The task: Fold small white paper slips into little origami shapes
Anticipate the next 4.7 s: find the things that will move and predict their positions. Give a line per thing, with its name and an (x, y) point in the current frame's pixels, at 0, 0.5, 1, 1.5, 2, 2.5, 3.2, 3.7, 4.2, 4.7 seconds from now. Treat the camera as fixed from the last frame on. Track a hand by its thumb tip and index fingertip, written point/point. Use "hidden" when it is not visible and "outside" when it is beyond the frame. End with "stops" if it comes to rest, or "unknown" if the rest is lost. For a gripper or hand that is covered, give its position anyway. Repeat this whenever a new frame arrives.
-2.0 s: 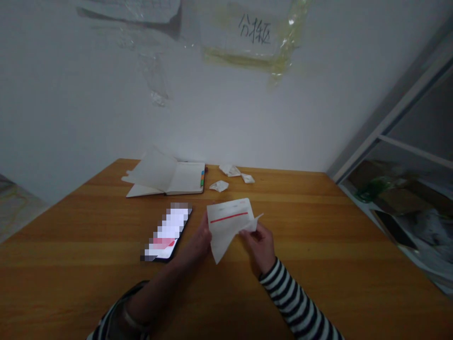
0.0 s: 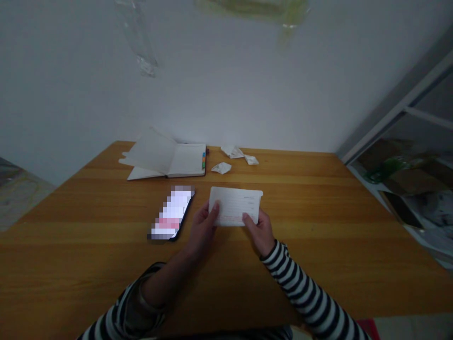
white lined paper sheet with red stripe: (235, 207) (236, 207) (236, 206) (237, 207) (240, 208) (240, 208) (238, 211) (240, 227) (243, 216) (243, 217)
left hand: (222, 203)/(225, 200) (222, 205)/(225, 199) (221, 203)/(225, 200) (219, 205)/(224, 205) (225, 205)/(229, 204) (226, 205)/(228, 206) (226, 206)/(229, 204) (233, 212)/(233, 210) (231, 208)/(235, 214) (238, 217)/(238, 224)
right hand: (243, 214)/(239, 208) (246, 213)/(241, 210) (245, 214)/(241, 213) (257, 202)/(251, 196) (256, 204)/(251, 198) (256, 204)/(248, 202) (251, 208)/(249, 203) (244, 216)/(254, 228) (250, 208)/(251, 219) (251, 207)/(251, 217)

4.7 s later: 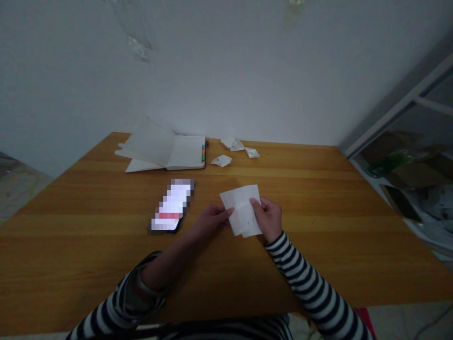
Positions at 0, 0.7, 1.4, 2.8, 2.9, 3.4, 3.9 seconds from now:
white lined paper sheet with red stripe: (243, 210) (240, 230) (238, 230) (241, 197) stops
left hand: (238, 210)/(238, 217) (235, 211)/(231, 222) (236, 210)/(233, 221) (235, 202)/(239, 198) (235, 201)/(239, 199) (234, 201)/(237, 202) (235, 202)/(238, 203)
right hand: (252, 200)/(251, 210) (244, 207)/(242, 207) (244, 204)/(241, 209) (253, 196)/(255, 209) (254, 195)/(255, 209) (253, 195)/(255, 210) (254, 195)/(260, 201)

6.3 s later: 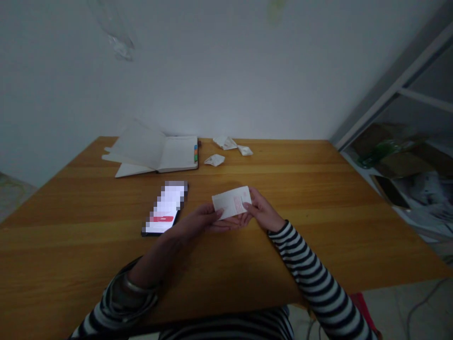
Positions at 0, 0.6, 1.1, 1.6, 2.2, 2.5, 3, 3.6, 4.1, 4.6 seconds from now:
white lined paper sheet with red stripe: (231, 202) (229, 200) (225, 202) (224, 206) (223, 201) (223, 199) (223, 202) (224, 202) (229, 225) (225, 208)
left hand: (228, 212)/(235, 215) (230, 209)/(231, 208) (228, 210)/(229, 207) (228, 211)/(230, 205) (234, 223)/(238, 212) (235, 223)/(240, 212) (231, 228)/(238, 216) (233, 211)/(229, 199) (231, 214)/(222, 218) (228, 208)/(219, 214)
right hand: (241, 202)/(240, 194) (238, 201)/(239, 184) (232, 218)/(229, 200) (232, 222)/(228, 206) (231, 222)/(227, 201) (231, 224)/(229, 200) (231, 224)/(228, 200) (236, 207)/(233, 211) (232, 215)/(233, 216) (234, 208)/(230, 203)

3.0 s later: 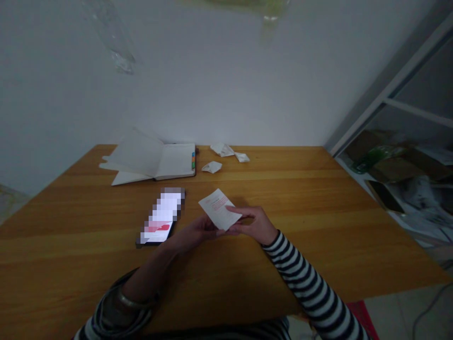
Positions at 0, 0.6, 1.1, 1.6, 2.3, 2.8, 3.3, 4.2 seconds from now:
white lined paper sheet with red stripe: (219, 210) (221, 209) (226, 233) (222, 216) (220, 214) (219, 214) (226, 227) (225, 224)
left hand: (228, 237)/(235, 223) (229, 219)/(226, 206) (228, 222)/(219, 226) (225, 216)/(216, 222) (222, 210)/(218, 218) (221, 209)/(217, 218) (224, 217)/(223, 207) (217, 214)/(220, 216)
right hand: (228, 231)/(225, 208) (233, 214)/(230, 219) (229, 223)/(230, 224) (231, 215)/(227, 211) (234, 210)/(236, 205) (232, 212)/(231, 209) (230, 217)/(231, 220) (221, 224)/(224, 219)

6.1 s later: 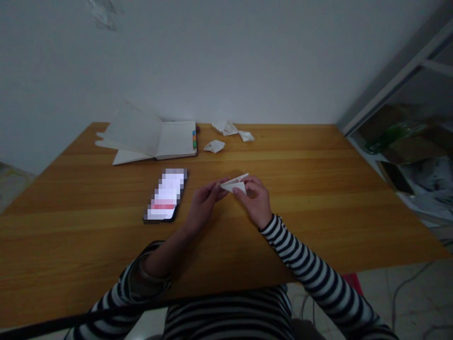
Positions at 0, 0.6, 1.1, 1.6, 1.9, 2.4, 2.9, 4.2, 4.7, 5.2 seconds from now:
white lined paper sheet with red stripe: (235, 184) (234, 187) (233, 188) (234, 186) (235, 187) (231, 183) (244, 191) (235, 182) (232, 191) (233, 195)
left hand: (224, 184)/(230, 180) (220, 182)/(220, 177) (218, 181)/(219, 174) (221, 184)/(221, 180) (222, 184)/(220, 182) (213, 180)/(203, 171) (224, 187)/(216, 176) (233, 193)/(231, 178) (229, 191)/(233, 191) (227, 193)/(233, 188)
right hand: (234, 189)/(238, 196) (234, 187)/(240, 195) (232, 190)/(238, 197) (231, 191)/(237, 198) (232, 191)/(237, 197) (245, 186)/(243, 182) (229, 192)/(225, 203) (241, 179)/(239, 188) (240, 187)/(238, 194) (240, 190)/(239, 194)

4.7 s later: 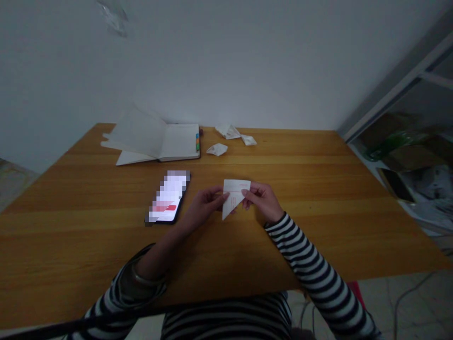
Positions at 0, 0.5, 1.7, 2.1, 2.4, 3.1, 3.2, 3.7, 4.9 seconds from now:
left hand: (232, 195)/(236, 194) (230, 196)/(235, 192) (228, 195)/(232, 196) (233, 197)/(235, 202) (232, 197)/(235, 198) (232, 192)/(226, 200) (233, 193)/(227, 201) (233, 195)/(224, 199) (228, 189)/(232, 199)
right hand: (242, 190)/(241, 197) (243, 193)/(241, 197) (243, 189)/(236, 190) (239, 192)/(237, 196) (236, 196)/(235, 195) (241, 189)/(242, 187) (240, 189)/(240, 188) (239, 190)/(238, 190) (230, 206)/(227, 187)

